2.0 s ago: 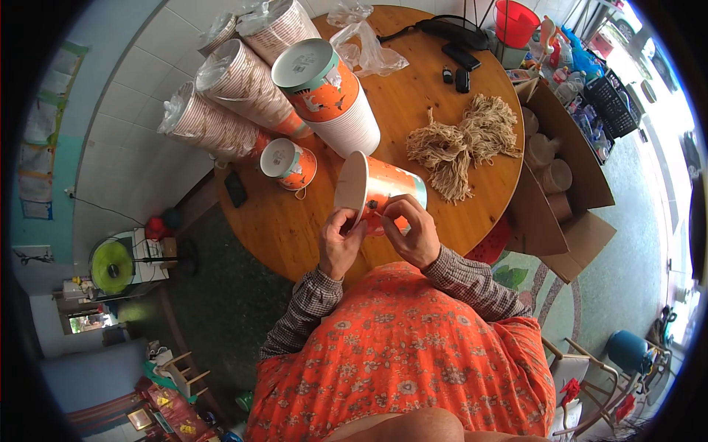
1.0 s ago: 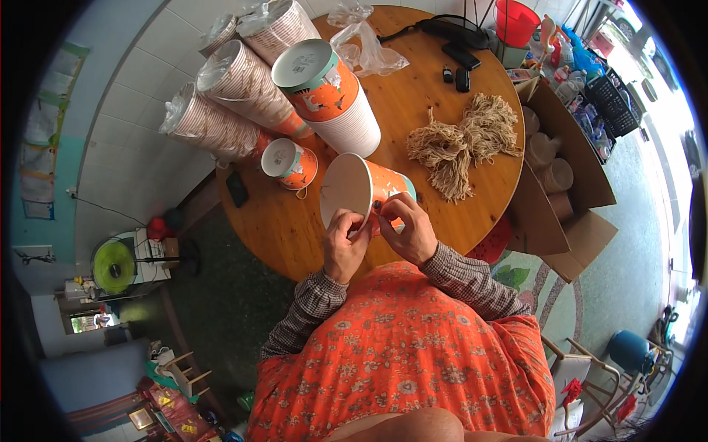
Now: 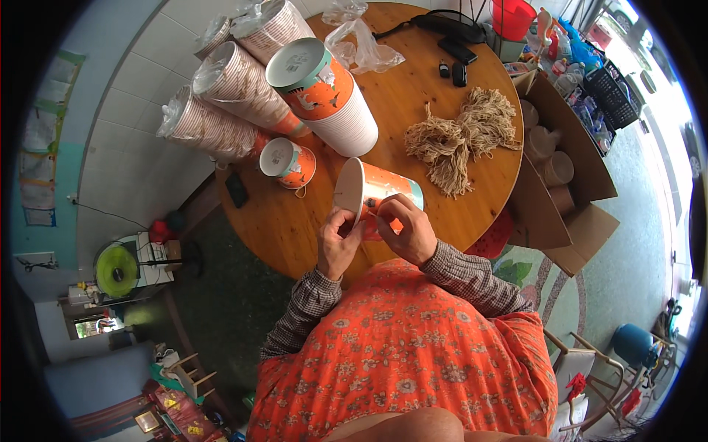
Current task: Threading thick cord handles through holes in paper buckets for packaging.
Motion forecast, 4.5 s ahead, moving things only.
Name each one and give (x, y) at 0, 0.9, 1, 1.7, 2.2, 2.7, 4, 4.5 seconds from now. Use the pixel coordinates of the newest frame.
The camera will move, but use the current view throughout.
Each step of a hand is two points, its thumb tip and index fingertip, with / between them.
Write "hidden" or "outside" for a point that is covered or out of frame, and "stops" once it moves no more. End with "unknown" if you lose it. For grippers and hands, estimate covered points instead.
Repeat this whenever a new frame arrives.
orange Halloween paper bucket: (374, 194) (353, 194) (352, 194) (344, 240) (346, 233) (356, 218) (375, 211) (376, 214)
beige cord handle: hidden (363, 212) (363, 212) (372, 232) (374, 235) (372, 216) (393, 223) (393, 216)
left hand: (364, 222)/(357, 221) (368, 223)/(366, 216) (368, 224)/(367, 216) (368, 233)/(373, 232) (374, 239)/(372, 238) (364, 215)/(365, 217) (391, 218)/(392, 220) (387, 229)/(387, 228)
right hand: (380, 221)/(383, 217) (381, 223)/(382, 215) (380, 223)/(382, 215) (383, 235)/(383, 229) (386, 241)/(386, 236) (382, 223)/(383, 223) (401, 226)/(398, 215) (404, 211)/(402, 209)

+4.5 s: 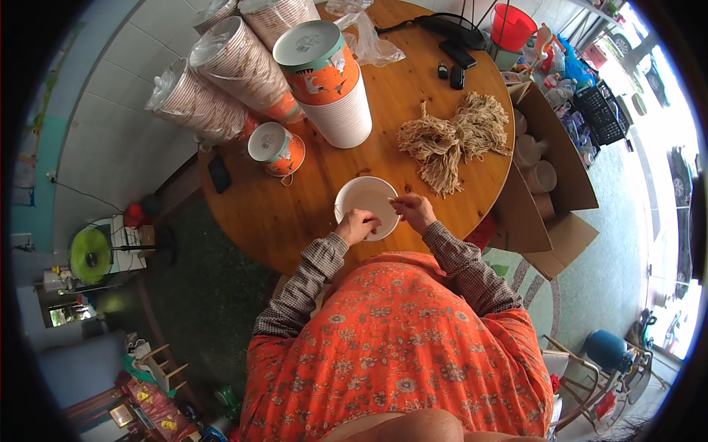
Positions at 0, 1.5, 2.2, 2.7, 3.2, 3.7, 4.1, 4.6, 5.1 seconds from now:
orange Halloween paper bucket: (366, 207) (365, 211) (395, 194) (392, 193) (378, 197) (377, 198) (377, 202) (376, 198) (400, 198)
beige cord handle: (383, 210) (378, 228) (377, 181) (373, 186) (372, 181) (381, 226) (361, 195) (363, 194) (384, 201)
left hand: (377, 223)/(376, 222) (374, 232)/(374, 230) (346, 213)/(330, 204) (363, 203)/(362, 207) (366, 213)/(370, 203) (376, 226)/(373, 222) (371, 228)/(367, 225) (388, 225)/(391, 226) (366, 209)/(368, 215)
right hand: (395, 206)/(393, 204) (392, 225)/(394, 223) (394, 221)/(396, 223) (394, 218)/(395, 220) (389, 219)/(391, 222) (390, 220)/(392, 221) (392, 215)/(395, 213) (388, 220)/(389, 218) (388, 234)/(388, 232)

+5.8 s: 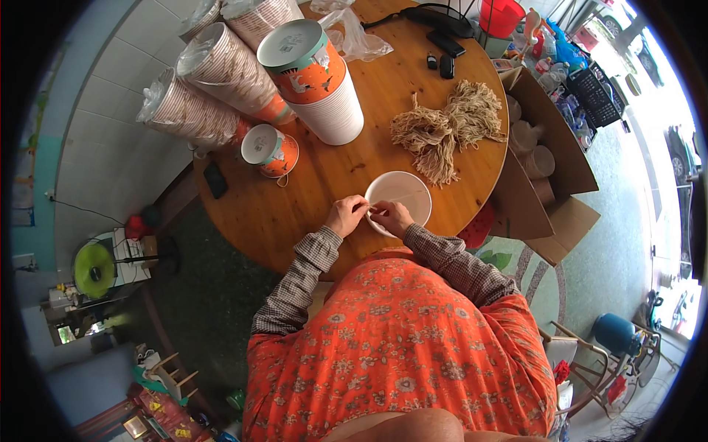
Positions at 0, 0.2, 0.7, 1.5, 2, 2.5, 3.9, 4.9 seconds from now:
beige cord handle: (387, 203) (393, 197) (392, 198) (388, 196) (377, 202) (370, 201) (369, 206) (366, 210)

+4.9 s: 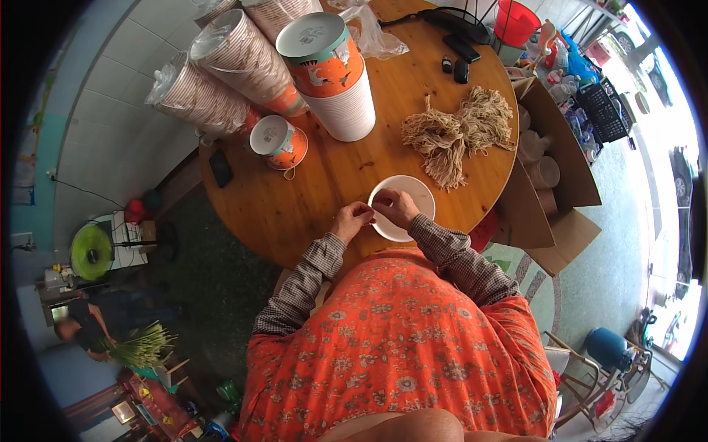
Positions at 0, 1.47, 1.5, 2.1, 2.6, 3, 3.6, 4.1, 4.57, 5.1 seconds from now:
beige cord handle: (373, 209) (384, 194) (384, 194) (383, 195) (374, 206) (380, 202) (374, 208) (371, 213) stops
right hand: (375, 206)/(377, 201) (377, 207)/(370, 198) (377, 208)/(371, 199) (376, 209)/(375, 206) (379, 211)/(378, 208) (380, 214)/(379, 211) (382, 211)/(383, 208) (376, 209)/(375, 209) (375, 210)/(374, 213) (374, 214)/(375, 217)

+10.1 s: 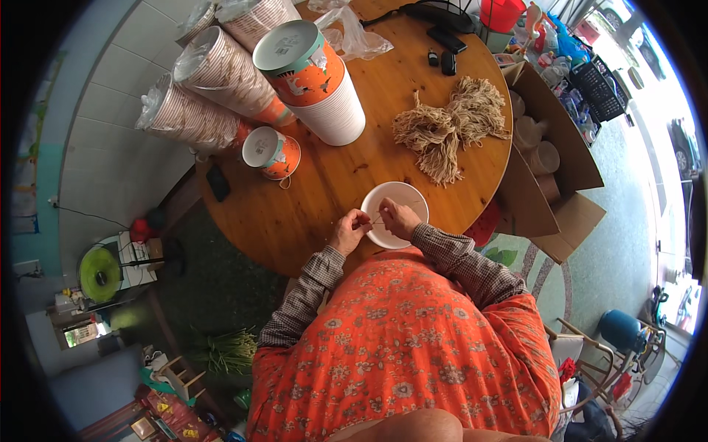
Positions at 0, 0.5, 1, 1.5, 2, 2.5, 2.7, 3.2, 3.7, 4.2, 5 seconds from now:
orange Halloween paper bucket: (395, 214) (395, 215) (390, 214) (394, 213) (398, 210) (396, 208) (375, 202) (315, 222) (309, 216) (314, 226) (307, 195)
beige cord handle: (377, 219) (379, 219) (383, 218) (417, 192) (374, 215) (365, 208) (348, 219) (321, 225) (308, 167) (282, 204) (321, 183)
left hand: (371, 225)/(366, 218) (371, 225)/(367, 219) (378, 226)/(376, 223) (363, 229)/(361, 218) (371, 222)/(367, 214) (364, 222)/(357, 222) (350, 221)/(344, 220) (303, 242)/(301, 245) (269, 220)/(274, 223) (276, 210)/(280, 209) (310, 217)/(312, 212)
right hand: (382, 212)/(384, 210) (390, 210)/(390, 209) (393, 212)/(393, 209) (425, 186)/(428, 184) (400, 212)/(398, 203) (376, 207)/(369, 201) (349, 217)/(342, 215) (333, 216)/(326, 214) (327, 203)/(310, 171) (336, 208)/(345, 210) (340, 186)/(336, 175)

